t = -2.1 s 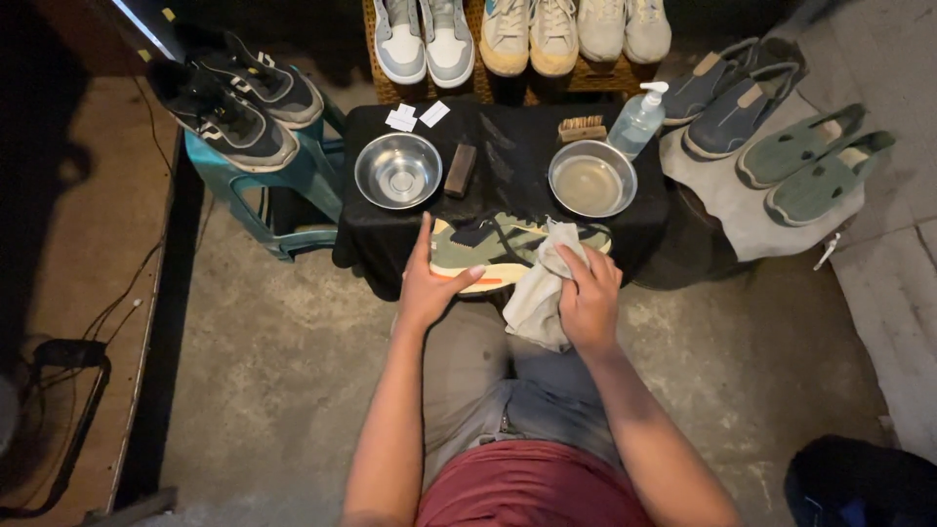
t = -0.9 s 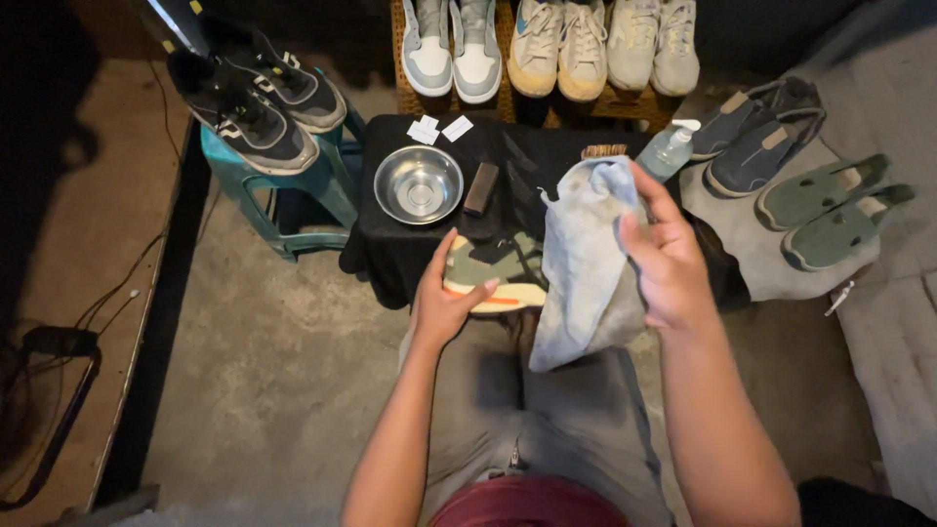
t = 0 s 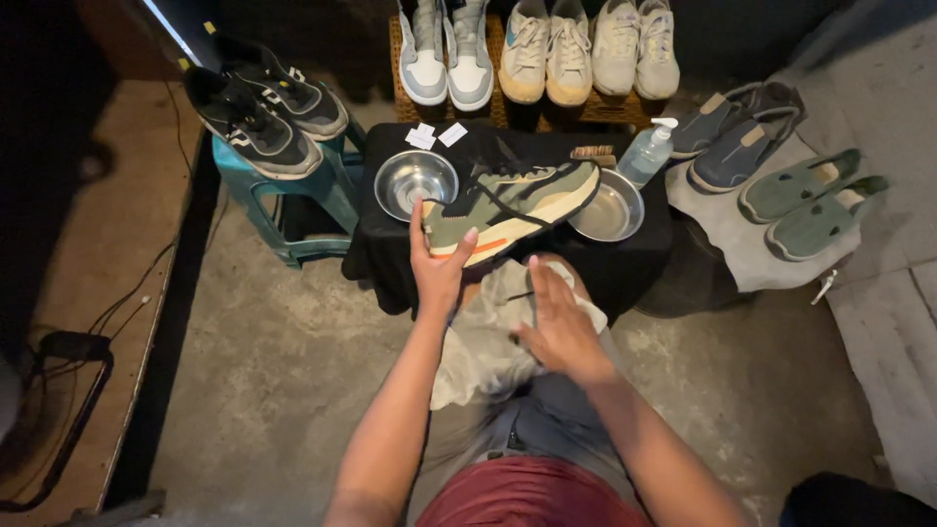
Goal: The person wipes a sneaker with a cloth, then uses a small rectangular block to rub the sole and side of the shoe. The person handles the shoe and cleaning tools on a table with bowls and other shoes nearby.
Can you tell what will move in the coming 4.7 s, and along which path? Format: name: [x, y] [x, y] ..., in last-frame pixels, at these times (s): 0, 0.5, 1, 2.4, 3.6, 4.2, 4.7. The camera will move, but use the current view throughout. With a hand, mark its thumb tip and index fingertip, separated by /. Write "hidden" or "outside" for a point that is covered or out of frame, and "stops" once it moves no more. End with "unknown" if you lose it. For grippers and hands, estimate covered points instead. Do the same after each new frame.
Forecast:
green sneaker with cream sole: [507, 209] [488, 189] [523, 148] [538, 165] [525, 183] stops
light gray cloth: [505, 334] [499, 329] [511, 326] [503, 329] [502, 333] [518, 295] [508, 293]
left hand: [478, 231]/[417, 195] [482, 219]/[411, 200] [525, 203]/[482, 185] [530, 219]/[504, 156] [499, 309]/[472, 278] [476, 272]/[476, 241] [479, 320]/[475, 329]
right hand: [510, 326]/[534, 260] [517, 321]/[534, 265] [515, 319]/[536, 265] [516, 246]/[546, 195] [497, 313]/[514, 240] [553, 249]/[599, 223] [547, 326]/[565, 270]

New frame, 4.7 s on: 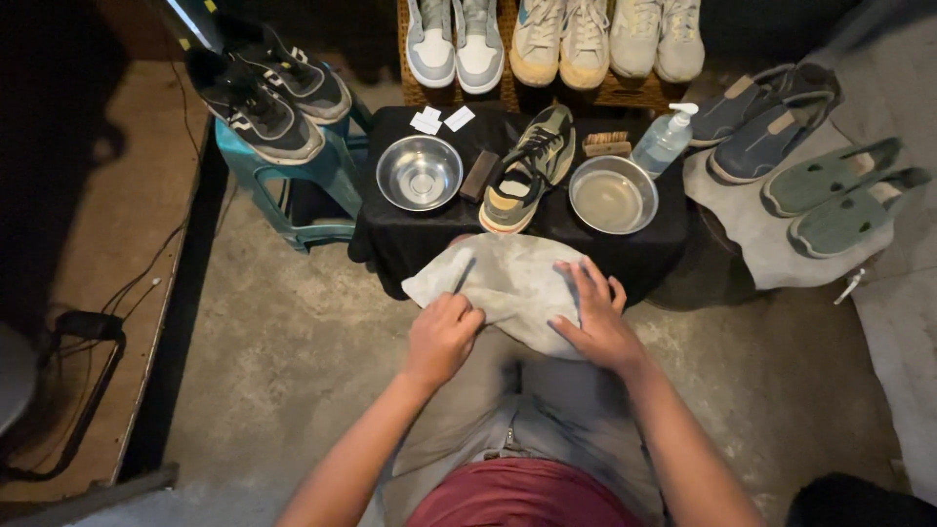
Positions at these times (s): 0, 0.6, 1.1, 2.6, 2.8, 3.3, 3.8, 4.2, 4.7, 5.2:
light gray cloth: [508, 288] [518, 289] [523, 298] [528, 291] [525, 292] [528, 291] [513, 327] [529, 327] [530, 317] [523, 311]
left hand: [478, 315]/[474, 323] [501, 332]/[494, 304] [492, 334]/[496, 323] [498, 249]/[497, 233] [465, 216]/[458, 216] [478, 305]/[462, 285] [452, 383]/[430, 384] [503, 262]/[466, 241] [518, 258]/[474, 234] [500, 249]/[464, 230]
right hand: [549, 321]/[571, 264] [568, 344]/[598, 271] [608, 344]/[635, 275] [526, 348]/[562, 274] [528, 344]/[564, 275] [541, 375]/[542, 315] [609, 360]/[604, 313] [588, 255]/[627, 238] [579, 240]/[616, 216] [566, 258]/[601, 229]

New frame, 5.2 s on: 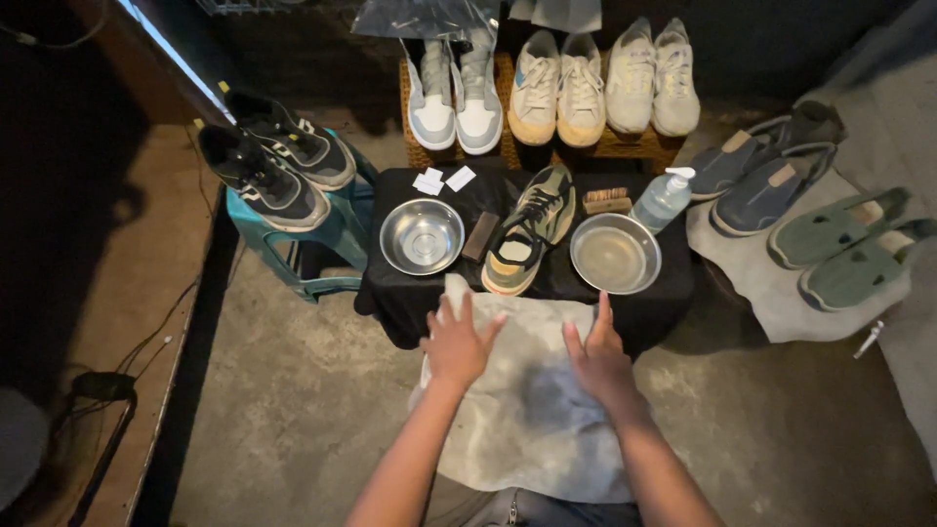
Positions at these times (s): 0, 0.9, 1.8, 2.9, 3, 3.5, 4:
green sneaker with cream sole: [530, 230] [530, 230] [530, 230] [532, 226] [531, 233] [509, 297] [482, 358]
light gray cloth: [524, 392] [526, 422] [529, 438] stops
left hand: [502, 319]/[465, 296] [482, 325]/[459, 300] [485, 333]/[457, 318] [474, 338]/[448, 292] [473, 337]/[445, 289] [403, 332]/[422, 299] [445, 324]/[452, 298]
right hand: [569, 324]/[604, 293] [566, 327]/[600, 292] [570, 326]/[604, 293] [494, 284]/[536, 232] [497, 288]/[543, 235] [484, 385]/[541, 309] [421, 483]/[428, 400]

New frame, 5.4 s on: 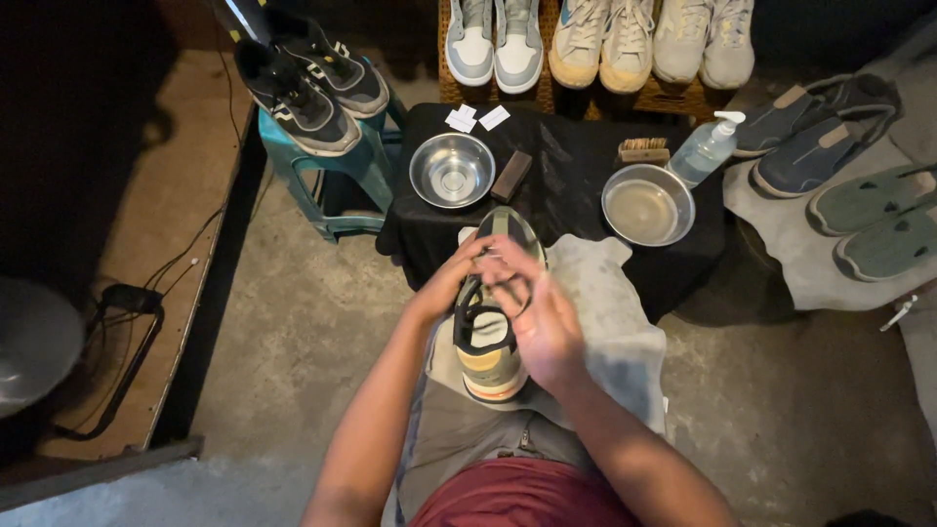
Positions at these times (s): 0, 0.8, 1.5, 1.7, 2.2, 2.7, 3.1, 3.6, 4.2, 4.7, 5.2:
green sneaker with cream sole: [495, 310] [496, 301] [492, 311] [491, 310] [492, 303] [485, 308] [487, 308] [483, 305] [484, 308] [476, 300] [480, 294]
left hand: [481, 268]/[499, 236] [484, 275]/[504, 240] [479, 281]/[500, 242] [481, 280]/[500, 240] [476, 287]/[471, 284] [476, 277]/[496, 240] [474, 280]/[498, 242] [453, 266]/[481, 236] [495, 236]/[511, 233] [521, 334]/[487, 243] [526, 331]/[494, 243]
right hand: [544, 278]/[510, 246] [447, 346]/[451, 327] [505, 331]/[497, 313] [484, 328]/[467, 317] [468, 341]/[456, 324] [495, 304]/[492, 273] [497, 324]/[504, 279] [481, 307]/[534, 255] [554, 314]/[563, 259] [571, 266]/[585, 247] [493, 206]/[503, 149]

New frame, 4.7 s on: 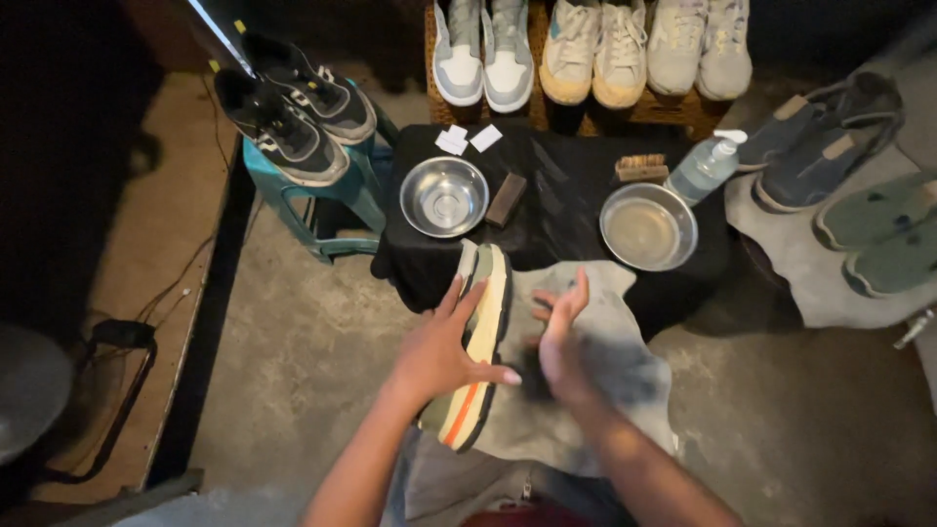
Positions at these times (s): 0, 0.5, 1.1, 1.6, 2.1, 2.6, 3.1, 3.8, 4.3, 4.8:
dark brown rectangular block brush: [505, 199] [500, 203] [568, 219] [550, 311] [591, 307] [582, 309] [689, 261] [641, 227] stops
left hand: [521, 383]/[482, 281] [527, 378]/[490, 281] [520, 356]/[489, 279] [487, 328]/[493, 298] [490, 352]/[496, 312] [506, 374]/[501, 313] [505, 376]/[502, 319] [495, 357]/[499, 312] [493, 359]/[505, 314] [505, 352]/[497, 314]
right hand: [571, 297]/[585, 274] [488, 232]/[497, 172] [557, 216]/[598, 186] [543, 342]/[564, 288] [597, 325]/[608, 287] [587, 321]/[598, 288] [679, 251]/[708, 244] [620, 244]/[651, 204] [619, 241]/[658, 192] [617, 241]/[661, 190]

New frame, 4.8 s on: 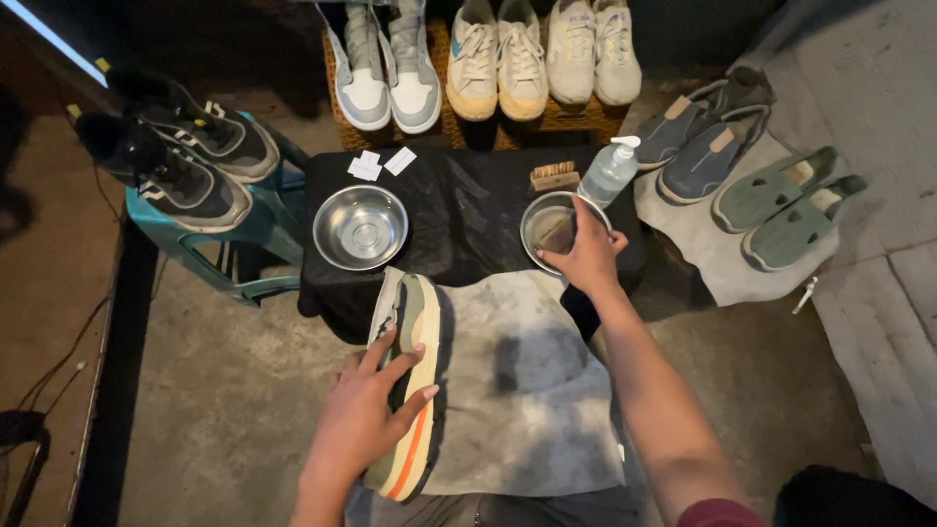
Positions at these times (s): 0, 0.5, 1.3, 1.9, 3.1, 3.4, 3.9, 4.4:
dark brown rectangular block brush: [558, 236] [559, 234] [557, 233] [564, 228] [581, 214] [586, 207] [576, 216] [565, 216]
left hand: [433, 390]/[422, 350] [433, 387]/[424, 348] [427, 387]/[426, 349] [428, 388]/[426, 350] [439, 389]/[429, 351] [448, 397]/[430, 349] [443, 410]/[433, 352] [449, 401]/[431, 348]
right hand: [539, 253]/[573, 198] [542, 250]/[576, 196] [540, 252]/[570, 196] [543, 240]/[586, 192] [562, 213]/[625, 174] [561, 210]/[628, 168] [546, 218]/[567, 192] [542, 214]/[565, 207]

